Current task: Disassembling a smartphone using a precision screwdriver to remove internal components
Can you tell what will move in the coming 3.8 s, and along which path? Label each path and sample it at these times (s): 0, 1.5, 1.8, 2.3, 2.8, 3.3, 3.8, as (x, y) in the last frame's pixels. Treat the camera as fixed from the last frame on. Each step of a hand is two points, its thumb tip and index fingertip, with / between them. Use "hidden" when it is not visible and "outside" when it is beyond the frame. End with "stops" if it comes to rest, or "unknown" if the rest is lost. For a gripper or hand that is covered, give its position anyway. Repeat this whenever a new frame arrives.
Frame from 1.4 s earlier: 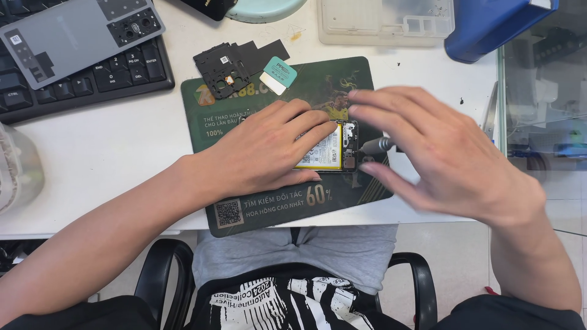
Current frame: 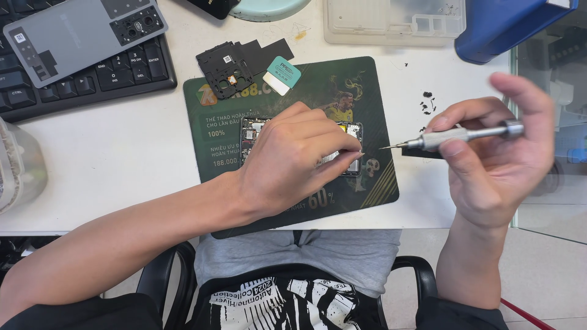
silver precision screwdriver: (454, 138) (397, 169) stops
left hand: (359, 150)/(352, 151) (352, 153)/(334, 155) (350, 151)/(332, 156) (350, 151)/(336, 155) (354, 153)/(337, 155) (355, 155)/(345, 154) (354, 152)/(346, 152)
right hand: (447, 136)/(497, 80) (372, 135)/(357, 147) (374, 138)/(357, 147) (359, 146)/(359, 148) (362, 145)/(365, 148) stops

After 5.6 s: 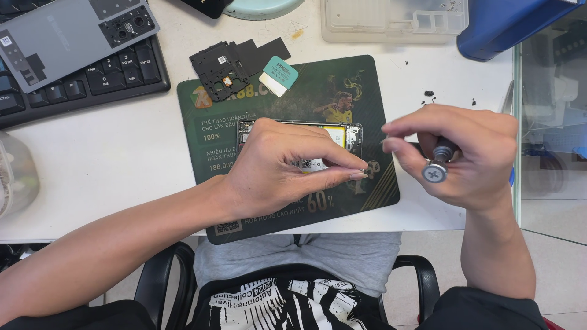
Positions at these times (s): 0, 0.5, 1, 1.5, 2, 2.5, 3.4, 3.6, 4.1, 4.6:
silver precision screwdriver: (440, 160) (429, 188) (427, 186) (427, 185) (425, 186) (426, 184) (446, 202) (440, 198) stops
left hand: (358, 178)/(365, 167) (358, 175)/(362, 168) (358, 179)/(360, 171) (356, 178)/(361, 171) (355, 179)/(357, 172) (355, 179)/(360, 172) (353, 173)/(358, 170) (353, 175)/(356, 167) (352, 179)/(354, 173) (350, 180)/(355, 175)
right hand: (386, 136)/(391, 132) (375, 159)/(373, 158) (371, 161)/(371, 161) (370, 162)/(369, 163) (369, 162)/(371, 162) (371, 163)/(371, 161) (374, 152)/(371, 163) (362, 158)/(367, 164) stops

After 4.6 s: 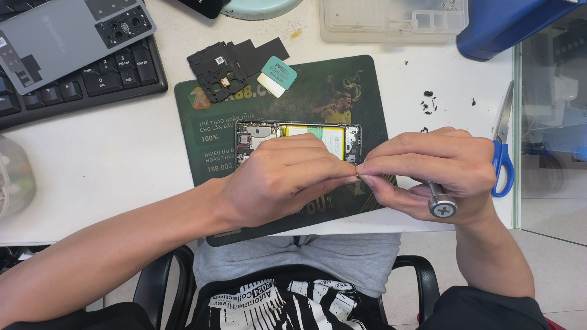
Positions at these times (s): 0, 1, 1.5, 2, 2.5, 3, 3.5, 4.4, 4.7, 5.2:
silver precision screwdriver: (437, 195) (432, 180) (436, 177) (433, 181) (480, 148) (486, 149) (449, 147) (433, 157) (430, 157) (428, 158)
right hand: (365, 158)/(365, 169) (360, 163)/(361, 169) (361, 172)/(361, 167) (362, 162)/(363, 171) (417, 120)/(414, 123) (507, 112)/(444, 126) (423, 176)/(449, 124) (411, 163)/(477, 132) (404, 162)/(473, 133) (401, 161)/(468, 136)

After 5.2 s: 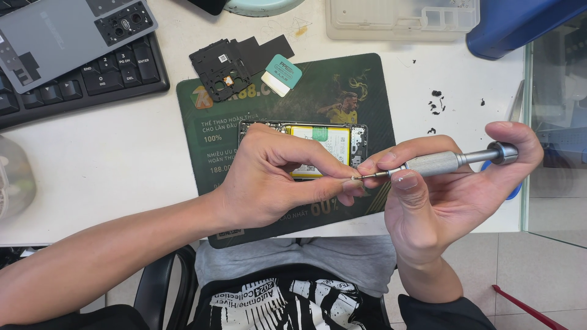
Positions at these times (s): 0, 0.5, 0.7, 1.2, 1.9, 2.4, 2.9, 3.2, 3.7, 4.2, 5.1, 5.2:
silver precision screwdriver: (437, 164) (430, 172) (442, 178) (444, 191) (437, 180) (432, 176) (429, 180) (428, 193) (435, 195) (434, 185) (430, 182) (429, 183)
left hand: (353, 186)/(359, 183) (354, 189)/(355, 187) (361, 194)/(358, 194) (355, 192)/(352, 189) (352, 182)/(348, 183) (349, 180)/(345, 183) (348, 176)/(344, 180) (348, 174)/(346, 180) (350, 180)/(345, 183) (354, 184)/(346, 185) (351, 183)/(341, 187) (350, 182)/(340, 187)
right hand: (408, 167)/(479, 142) (393, 174)/(476, 151) (416, 183)/(495, 161) (410, 190)/(504, 185) (404, 175)/(492, 162) (402, 173)/(485, 158) (392, 172)/(483, 157) (392, 178)/(493, 174) (402, 185)/(491, 190) (403, 181)/(487, 172) (400, 176)/(480, 164) (396, 175)/(477, 164)

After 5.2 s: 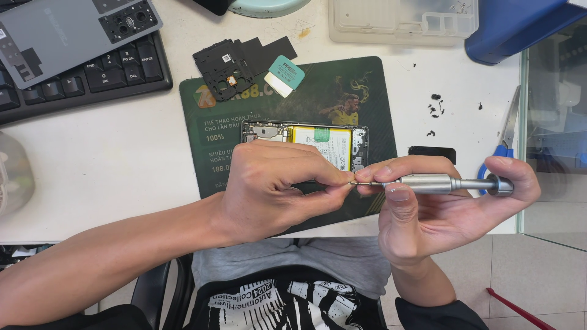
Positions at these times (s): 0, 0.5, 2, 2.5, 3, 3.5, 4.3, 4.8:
silver precision screwdriver: (431, 184) (436, 191) (514, 175) (513, 171) (469, 138) (465, 141) (370, 137) (382, 133)
left hand: (353, 183)/(344, 188) (355, 180)/(344, 191) (407, 25)/(383, 40) (410, 46)/(392, 43) (323, 197)/(344, 110) (349, 119)/(330, 132) (333, 183)/(341, 135) (332, 182)/(335, 140)
right hand: (399, 176)/(479, 166) (403, 182)/(489, 178) (489, 157)/(581, 162) (487, 155)/(581, 158) (445, 129)/(504, 102) (456, 125)/(494, 81) (379, 126)/(367, 122) (385, 131)/(376, 125)

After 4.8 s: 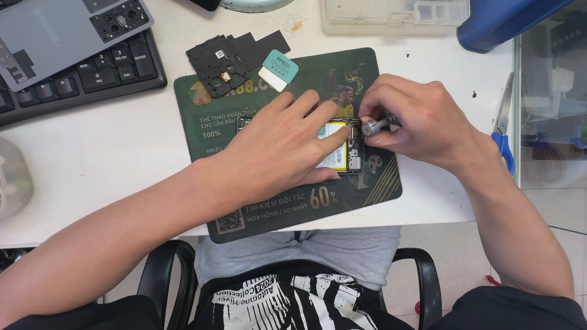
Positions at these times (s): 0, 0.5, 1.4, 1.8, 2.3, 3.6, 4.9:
silver precision screwdriver: (380, 124) (406, 116) (461, 191) (466, 181) (479, 181) (431, 142) (434, 147)
opened smartphone with exposed battery: (301, 146) (301, 146) (301, 146) (301, 146) (301, 146) (305, 149) (314, 174)
left hand: (332, 174)/(334, 132) (331, 175)/(333, 130) (353, 114)/(349, 119) (352, 113)/(344, 116) (372, 75)/(357, 80) (323, 182)/(334, 122) (312, 104)/(307, 113)
right hand: (383, 122)/(373, 116) (380, 108)/(380, 116) (425, 165)/(433, 164) (442, 151)/(447, 154) (458, 147)/(461, 150) (405, 142)/(463, 108) (411, 144)/(461, 129)

